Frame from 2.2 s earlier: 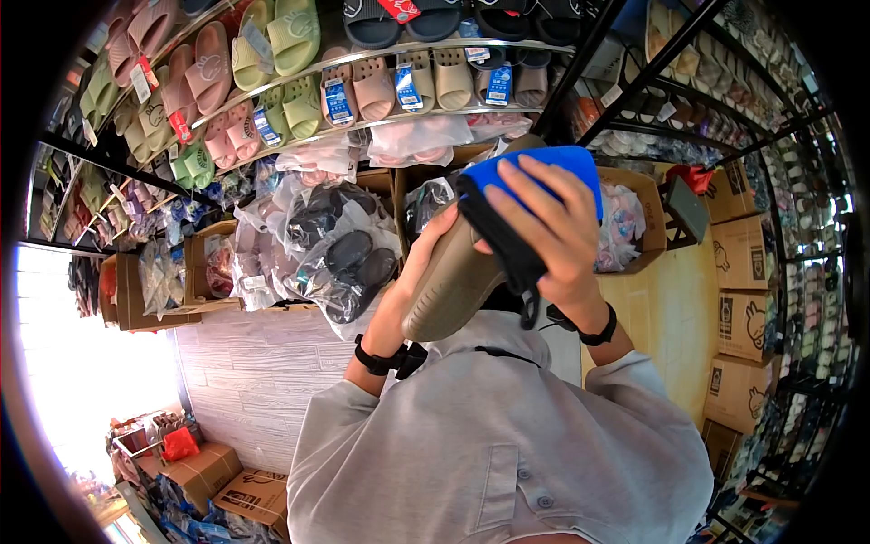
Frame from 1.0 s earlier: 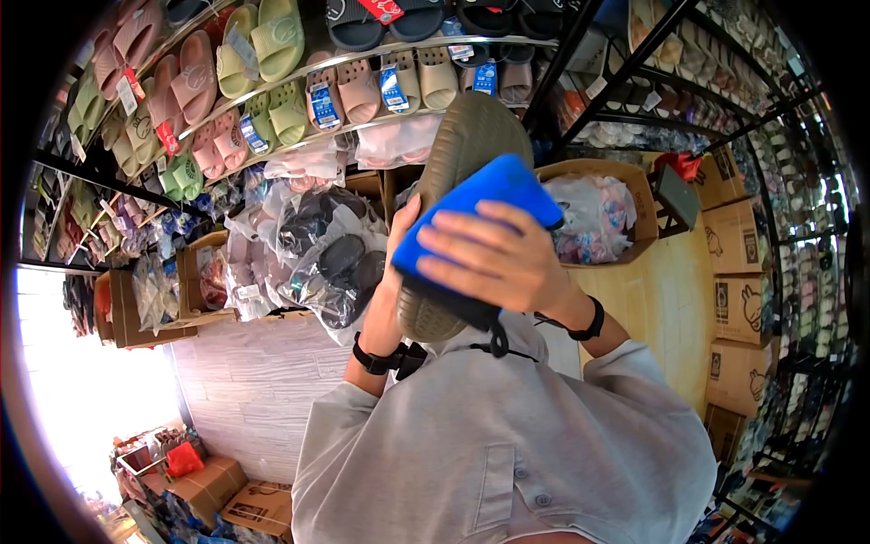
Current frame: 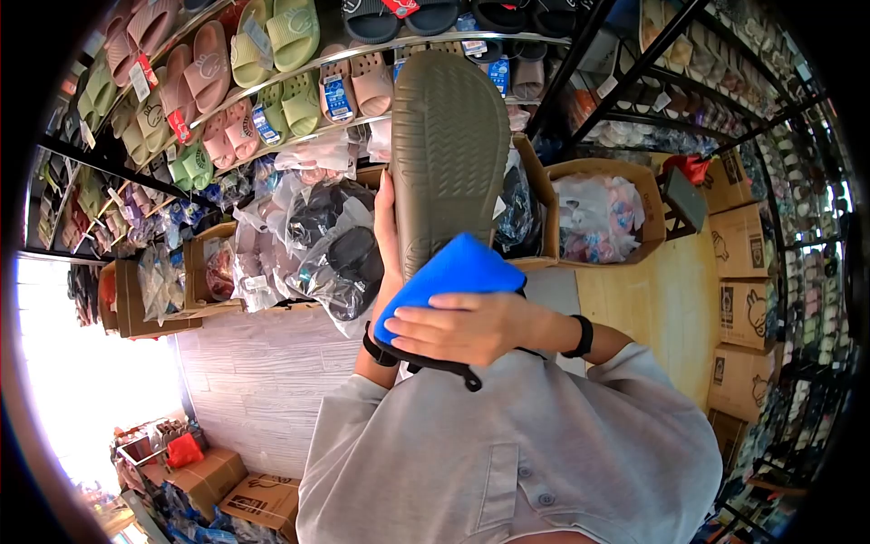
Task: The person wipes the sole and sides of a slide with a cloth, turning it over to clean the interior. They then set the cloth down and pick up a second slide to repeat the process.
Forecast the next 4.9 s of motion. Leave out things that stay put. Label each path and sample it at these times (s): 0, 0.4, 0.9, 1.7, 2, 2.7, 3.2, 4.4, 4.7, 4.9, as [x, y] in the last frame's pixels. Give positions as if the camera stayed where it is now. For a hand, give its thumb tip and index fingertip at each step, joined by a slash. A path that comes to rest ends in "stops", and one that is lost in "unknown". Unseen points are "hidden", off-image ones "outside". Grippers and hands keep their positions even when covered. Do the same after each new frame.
olive-brown slide sandal: [446, 188] [428, 188] [429, 178] [422, 166] [453, 163] [521, 158] [528, 147] [551, 147] [569, 144] [563, 144]
blue and black cloth: [449, 296] [463, 261] [481, 237] [515, 192] [501, 242] [577, 179] [583, 182] [637, 184] [642, 204] [660, 173]
left hand: [362, 176]/[430, 149] [344, 182]/[410, 143] [334, 225]/[403, 173] [352, 206]/[422, 147] [379, 177]/[447, 132] [485, 150]/[531, 153] [485, 148]/[539, 139] [488, 163]/[575, 102] [516, 144]/[582, 100] [524, 152]/[565, 102]
right hand: [434, 331]/[400, 328] [442, 301]/[414, 282] [472, 273]/[439, 268] [497, 227]/[480, 189] [480, 281]/[454, 264] [559, 209]/[551, 167] [576, 212]/[558, 189] [626, 223]/[625, 205] [633, 242]/[631, 225] [646, 204]/[647, 174]

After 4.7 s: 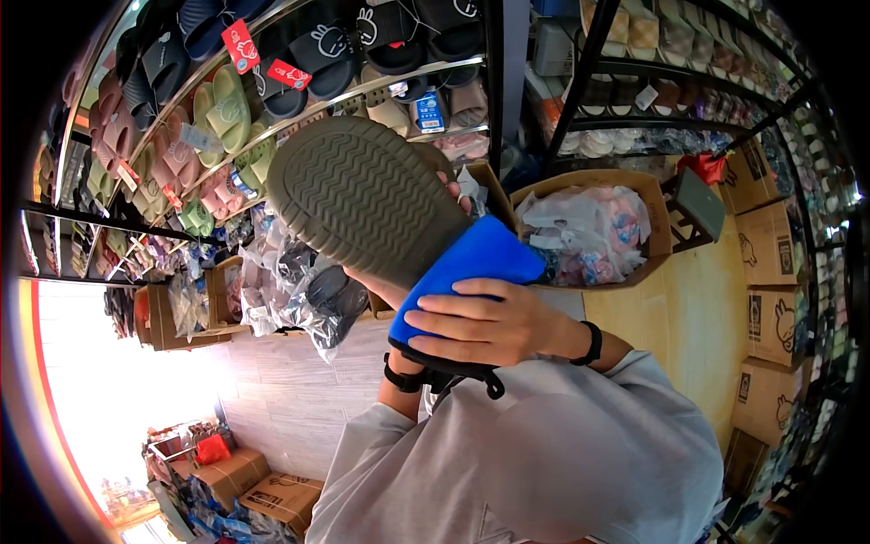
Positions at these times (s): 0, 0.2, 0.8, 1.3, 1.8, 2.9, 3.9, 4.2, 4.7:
olive-brown slide sandal: [391, 224] [388, 225] [382, 236] [372, 238] [370, 238] [378, 233] [377, 235] [373, 242] [367, 249]
blue and black cloth: [465, 290] [489, 248] [480, 277] [468, 283] [454, 293] [440, 314] [432, 312] [448, 268] [446, 284]
left hand: [325, 244]/[413, 163] [329, 252]/[397, 170] [333, 259]/[410, 176] [319, 268]/[389, 181] [315, 262]/[389, 184] [327, 245]/[388, 182] [335, 258]/[387, 204] [324, 250]/[368, 198] [324, 265]/[360, 205]
right hand: [450, 335]/[420, 326] [466, 291]/[443, 263] [454, 322]/[429, 304] [448, 327]/[421, 314] [437, 337]/[408, 327] [426, 357]/[399, 355] [420, 352]/[392, 344] [428, 314]/[403, 298] [432, 330]/[402, 311]

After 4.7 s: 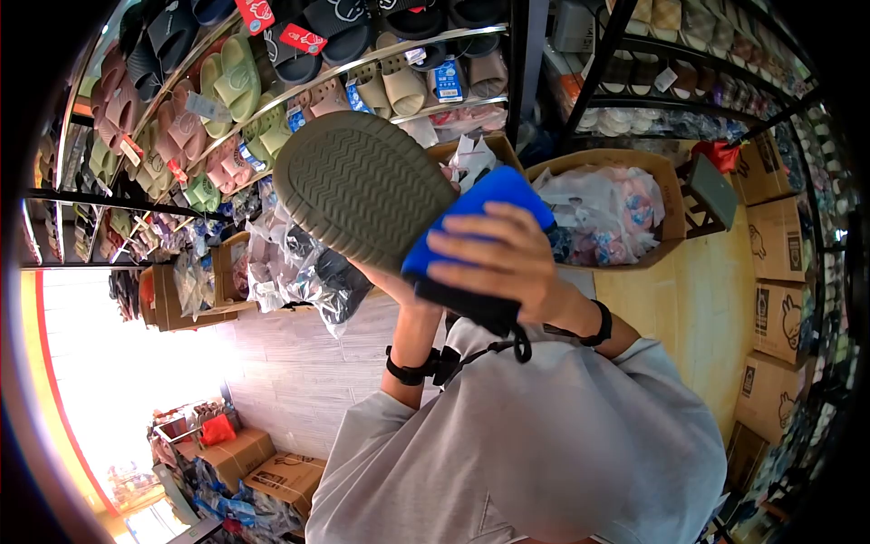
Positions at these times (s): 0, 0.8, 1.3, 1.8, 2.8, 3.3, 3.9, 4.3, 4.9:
olive-brown slide sandal: [387, 211] [389, 210] [398, 206] [406, 203] [412, 206] [399, 210] [390, 214] [396, 213] [410, 206]
blue and black cloth: [478, 245] [465, 293] [473, 278] [499, 260] [513, 244] [502, 248] [474, 290] [491, 268] [494, 284]
left hand: [341, 227]/[381, 164] [342, 216]/[388, 156] [336, 212]/[384, 150] [351, 207]/[396, 151] [354, 215]/[396, 162] [342, 221]/[372, 179] [328, 224]/[379, 163] [342, 222]/[396, 163] [353, 208]/[419, 150]
right hand: [461, 296]/[431, 273] [451, 337]/[422, 336] [459, 327]/[431, 321] [482, 307]/[460, 294] [488, 281]/[477, 239] [477, 277]/[468, 236] [455, 325]/[429, 309] [466, 307]/[447, 276] [480, 322]/[453, 310]

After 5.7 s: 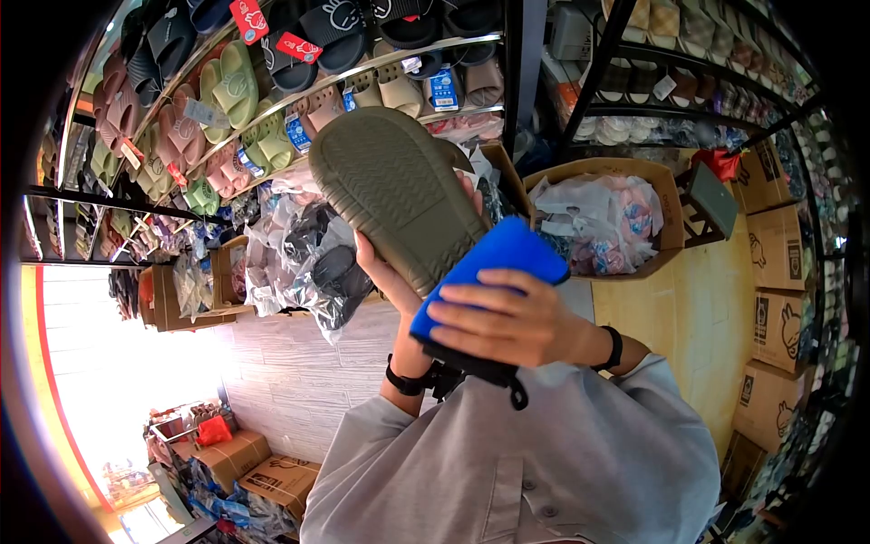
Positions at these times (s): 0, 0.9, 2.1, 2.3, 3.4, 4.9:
olive-brown slide sandal: [408, 211] [408, 218] [369, 248] [375, 242] [383, 223] [423, 188]
blue and black cloth: [487, 292] [498, 298] [481, 296] [483, 283] [488, 286] [513, 257]
left hand: [350, 230]/[433, 165] [339, 219]/[408, 156] [310, 252]/[364, 188] [314, 247]/[373, 181] [336, 251]/[396, 176] [374, 227]/[450, 159]
right hand: [471, 332]/[441, 317] [476, 345]/[454, 337] [459, 340]/[442, 309] [465, 328]/[447, 297] [467, 338]/[448, 305] [495, 305]/[474, 280]

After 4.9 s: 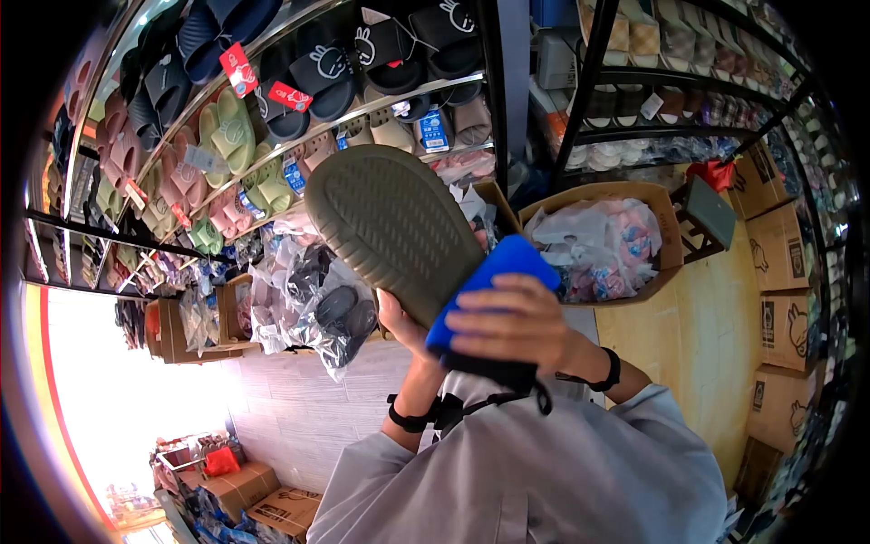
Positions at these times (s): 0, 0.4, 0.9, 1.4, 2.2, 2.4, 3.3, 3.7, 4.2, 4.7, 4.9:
olive-brown slide sandal: [408, 245] [449, 217] [474, 174] [463, 159] [435, 162] [434, 171] [482, 212] [490, 217] [484, 222] [498, 214] [506, 201]
blue and black cloth: [493, 309] [513, 310] [536, 262] [506, 260] [476, 280] [431, 317] [432, 349] [513, 348] [502, 346] [478, 341] [466, 341]
left hand: [363, 285]/[433, 215] [397, 243]/[482, 195] [409, 184]/[507, 164] [403, 164]/[501, 154] [379, 152]/[481, 142] [374, 151]/[475, 147] [410, 171]/[507, 173] [422, 164]/[484, 156] [438, 147]/[524, 173] [457, 142]/[560, 197] [427, 147]/[532, 167]
right hand: [479, 354]/[457, 333] [492, 353]/[472, 337] [499, 303]/[490, 267] [470, 288]/[459, 250] [444, 302]/[430, 272] [402, 336]/[383, 314] [388, 360]/[377, 332] [494, 349]/[516, 315] [479, 338]/[488, 309] [437, 346]/[431, 317] [437, 344]/[440, 310]

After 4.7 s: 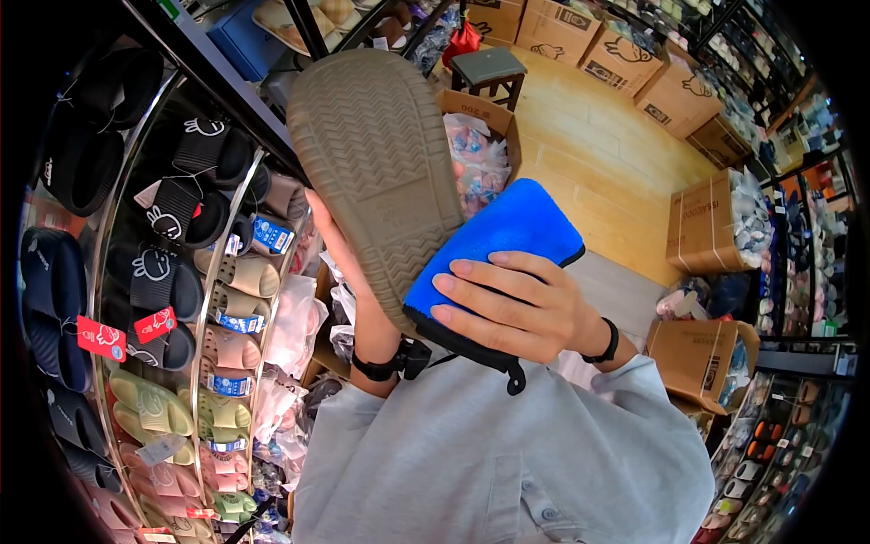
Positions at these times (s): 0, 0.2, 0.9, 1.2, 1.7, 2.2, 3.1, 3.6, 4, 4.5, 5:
olive-brown slide sandal: [387, 197] [380, 186] [371, 190] [376, 206] [437, 193] [468, 209] [470, 186] [449, 230] [409, 211] [407, 223] [402, 237]
blue and black cloth: [492, 269] [486, 280] [466, 303] [471, 300] [482, 280] [549, 239] [517, 229] [548, 192] [471, 232] [429, 284] [491, 179]
left hand: [306, 188]/[411, 139] [289, 216]/[369, 148] [270, 247]/[326, 168] [281, 209]/[376, 144] [321, 251]/[407, 197] [343, 252]/[440, 210] [387, 245]/[453, 210] [384, 237]/[449, 208] [351, 258]/[417, 228] [340, 268]/[405, 236] [331, 242]/[387, 203]
right hand: [474, 314]/[446, 297] [472, 313]/[446, 284] [458, 327]/[436, 282] [460, 326]/[426, 303] [457, 309]/[435, 298] [500, 270]/[506, 235] [476, 274]/[451, 244] [509, 223]/[504, 163] [433, 283]/[401, 266] [400, 322]/[368, 307] [467, 205]/[445, 162]

